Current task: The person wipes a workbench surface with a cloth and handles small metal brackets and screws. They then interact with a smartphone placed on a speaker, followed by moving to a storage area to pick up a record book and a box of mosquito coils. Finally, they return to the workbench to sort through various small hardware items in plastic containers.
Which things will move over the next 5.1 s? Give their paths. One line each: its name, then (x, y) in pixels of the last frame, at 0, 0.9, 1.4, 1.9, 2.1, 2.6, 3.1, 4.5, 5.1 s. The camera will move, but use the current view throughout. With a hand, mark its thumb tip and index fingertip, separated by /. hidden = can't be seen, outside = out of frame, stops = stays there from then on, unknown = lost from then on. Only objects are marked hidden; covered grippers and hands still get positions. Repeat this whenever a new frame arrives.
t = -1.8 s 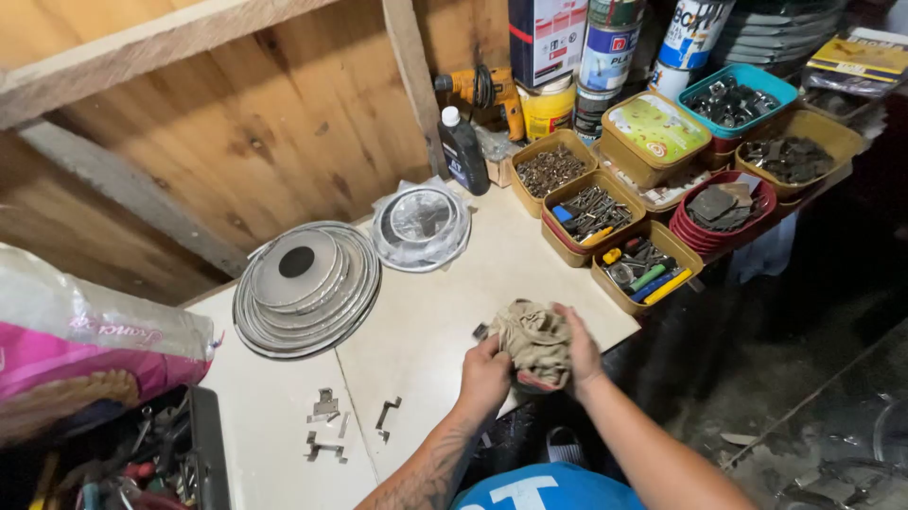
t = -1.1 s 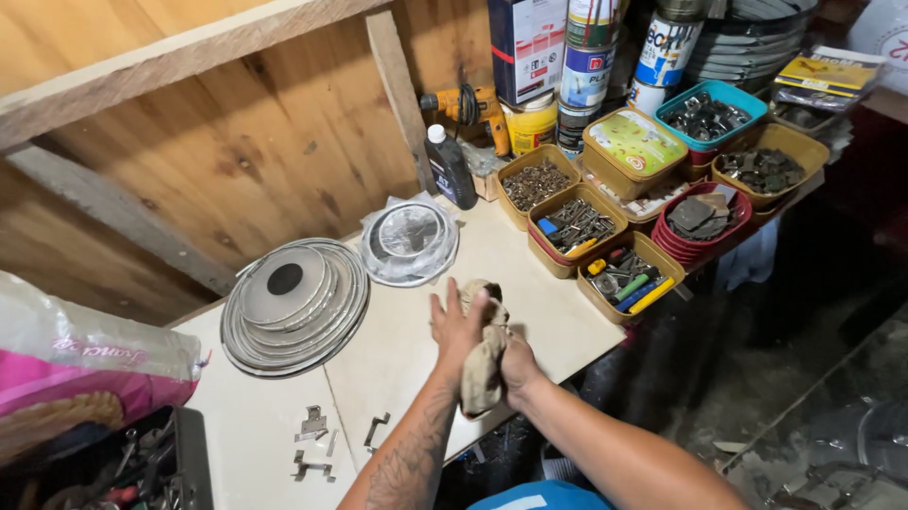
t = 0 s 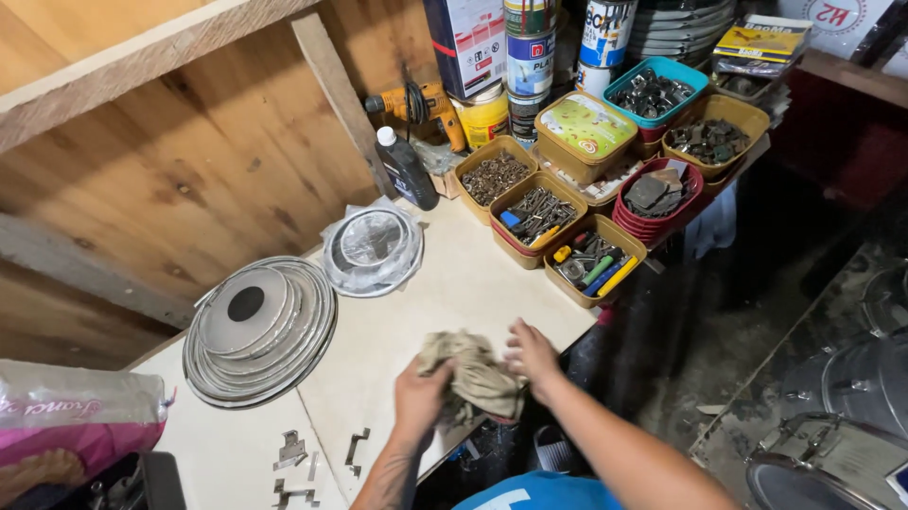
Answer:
beige wiping cloth: (471, 377) (475, 269) stops
wide bent metal bracket: (295, 494) (295, 494) (295, 494) (295, 494) (291, 495) (274, 490) (278, 489) (265, 484) (267, 478)
left hand: (455, 362)/(449, 348) (439, 345)/(422, 333) (367, 499)/(359, 487) outside (334, 506)/(317, 498) (319, 485)/(315, 481) (327, 480)/(322, 485) (286, 496)/(277, 490) (287, 490)/(283, 482)
right hand: (520, 321)/(508, 331) (609, 374)/(606, 378) (504, 373)/(505, 372) (487, 418)/(475, 385) (485, 423)/(476, 384) (485, 412)/(484, 381) (493, 409)/(491, 378) stops

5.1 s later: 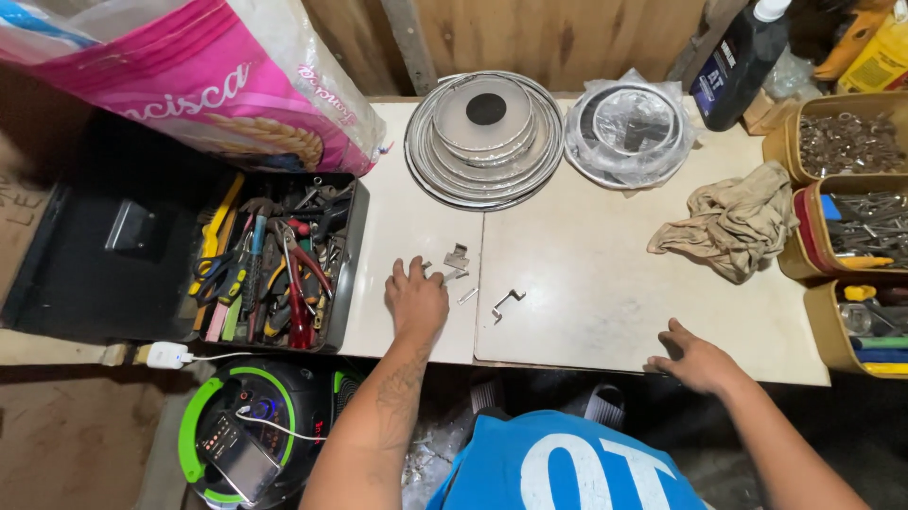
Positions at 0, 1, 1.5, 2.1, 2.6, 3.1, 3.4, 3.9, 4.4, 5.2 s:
wide bent metal bracket: (426, 268) (419, 276) (420, 275) (421, 273) (425, 278) (428, 278) (430, 280) (426, 285) (424, 286) (507, 332)
narrow bent metal bracket: (506, 303) (506, 303) (506, 303) (506, 303) (506, 303) (506, 303) (506, 303) (506, 303) (506, 303) (488, 345)
short flat metal strip: (454, 275) hidden hidden hidden hidden hidden hidden (449, 307) stops
left hand: (441, 290)/(439, 281) (452, 307)/(448, 297) (468, 297)/(466, 294) (474, 304)/(466, 302) (470, 305)/(464, 303) (472, 311)/(468, 310) (463, 309)/(461, 307) (421, 334)/(413, 324) (437, 314)/(424, 290) (478, 378)/(493, 351)
right hand: (648, 359)/(662, 336) (645, 355)/(656, 331) (664, 364)/(669, 341) (792, 336)/(792, 328) (742, 318)/(741, 308) (712, 355)/(716, 338) (699, 361)/(714, 354) (687, 360)/(703, 342) (684, 361)/(705, 339) (690, 366)/(708, 365)

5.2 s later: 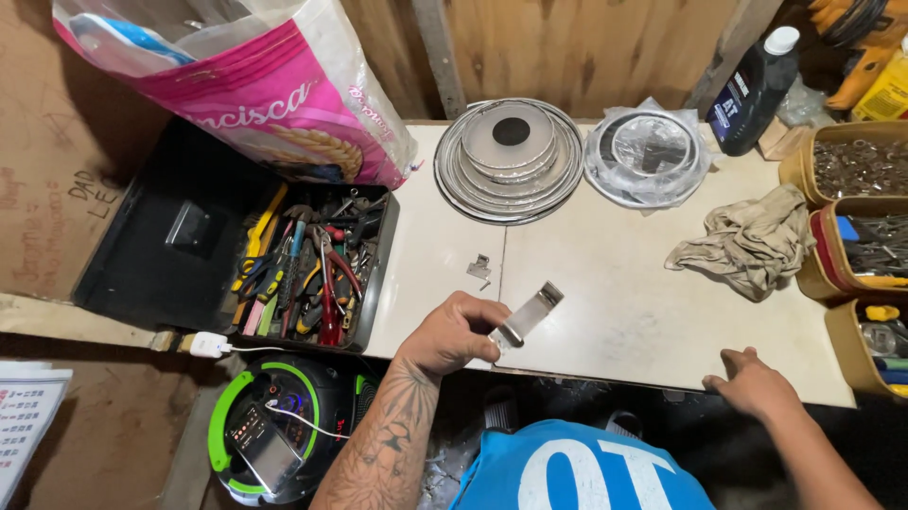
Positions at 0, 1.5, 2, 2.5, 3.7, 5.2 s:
wide bent metal bracket: (528, 315) (585, 340) (603, 351) (586, 353) (452, 310) (410, 285)
narrow bent metal bracket: (508, 336) (522, 317) hidden hidden (524, 313) (524, 313)
left hand: (499, 357)/(513, 335) (563, 332)/(554, 290) (606, 404)/(579, 287) (562, 392)/(559, 277) (463, 316)/(424, 295) (480, 341)/(460, 316)
right hand: (707, 379)/(726, 379) (599, 329)/(578, 336) (613, 341)/(583, 363) (673, 358)/(595, 347) (646, 403)/(667, 359) (646, 401)/(664, 359)

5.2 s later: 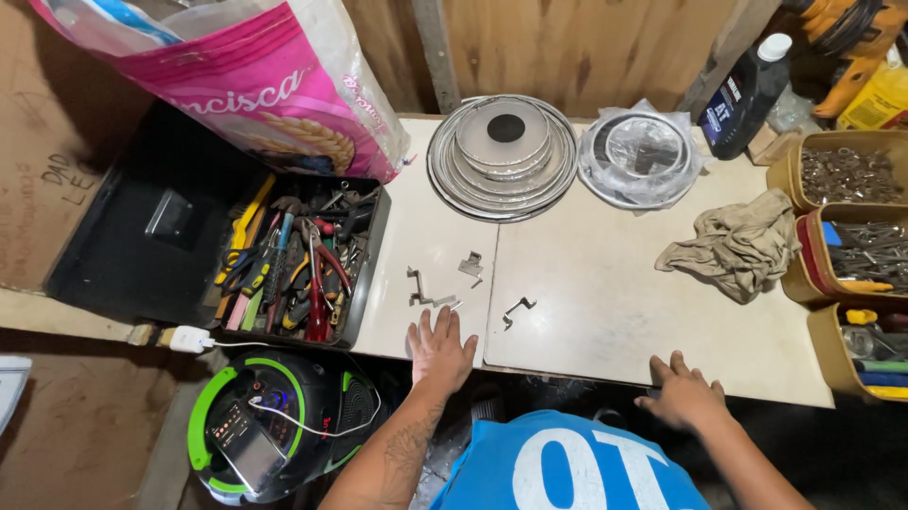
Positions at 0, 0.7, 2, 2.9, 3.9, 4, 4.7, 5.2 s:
narrow bent metal bracket: (516, 310) (516, 310) (516, 310) (516, 310) (437, 302) (435, 306) (424, 314) (424, 314)
small square metal plate: (471, 264) (471, 264) (471, 264) (440, 260) (424, 261) stops
thin shiny metal pin: (455, 305) (455, 305) (444, 280) hidden (429, 287) stops
left hand: (473, 337)/(453, 312) (464, 335)/(447, 308) (479, 300)/(448, 283) (483, 280)/(456, 261) (432, 311)/(422, 304) (426, 323)/(416, 311) (261, 496)/(263, 489) (262, 500)/(251, 479)
right hand: (636, 399)/(654, 358) (639, 399)/(655, 360) (639, 398)/(653, 366) (643, 401)/(658, 359) (641, 396)/(660, 388) (642, 387)/(661, 387) (623, 376)/(650, 351) (623, 377)/(638, 370)

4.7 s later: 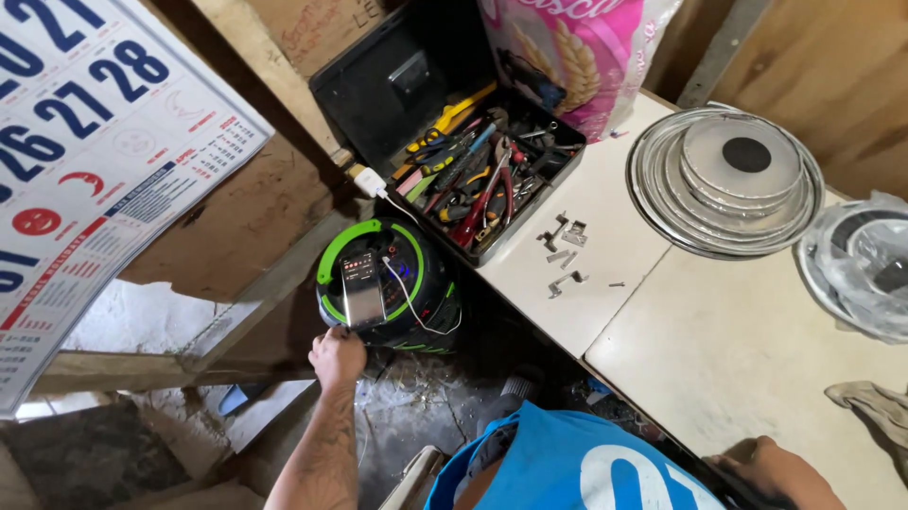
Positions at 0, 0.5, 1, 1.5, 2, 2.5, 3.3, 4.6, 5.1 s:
left hand: (350, 335)/(351, 331) (358, 340)/(356, 319) (364, 343)/(359, 320) (371, 335)/(359, 307) (369, 328)/(358, 301) (362, 327)/(354, 298) (361, 329)/(357, 302) (351, 327)/(336, 300) (349, 328)/(336, 303)
right hand: (711, 457)/(753, 453) (710, 457)/(726, 461) (709, 458)/(749, 457) (713, 457)/(762, 452) (708, 455)/(751, 456) (704, 452)/(767, 442) (705, 454)/(767, 444) (706, 449)/(768, 442) (706, 450)/(727, 455)

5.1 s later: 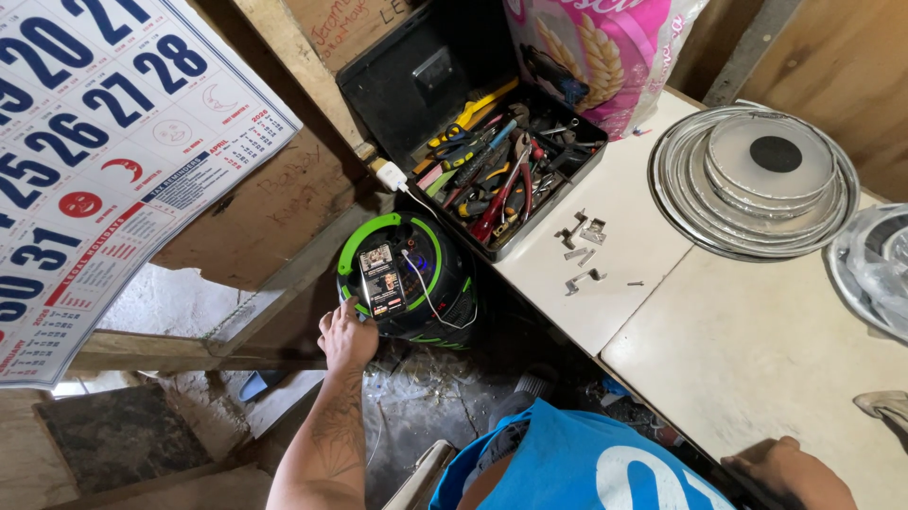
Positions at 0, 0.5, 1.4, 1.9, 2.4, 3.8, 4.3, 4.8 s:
left hand: (366, 321)/(354, 296) (370, 321)/(359, 293) (376, 322)/(380, 300) (374, 323)/(369, 291) (376, 322)/(375, 295) (375, 321)/(372, 293) (371, 317)/(361, 293) (372, 319)/(372, 298)
right hand: (724, 456)/(746, 462) (722, 459)/(782, 456) (722, 458)/(795, 447) stops

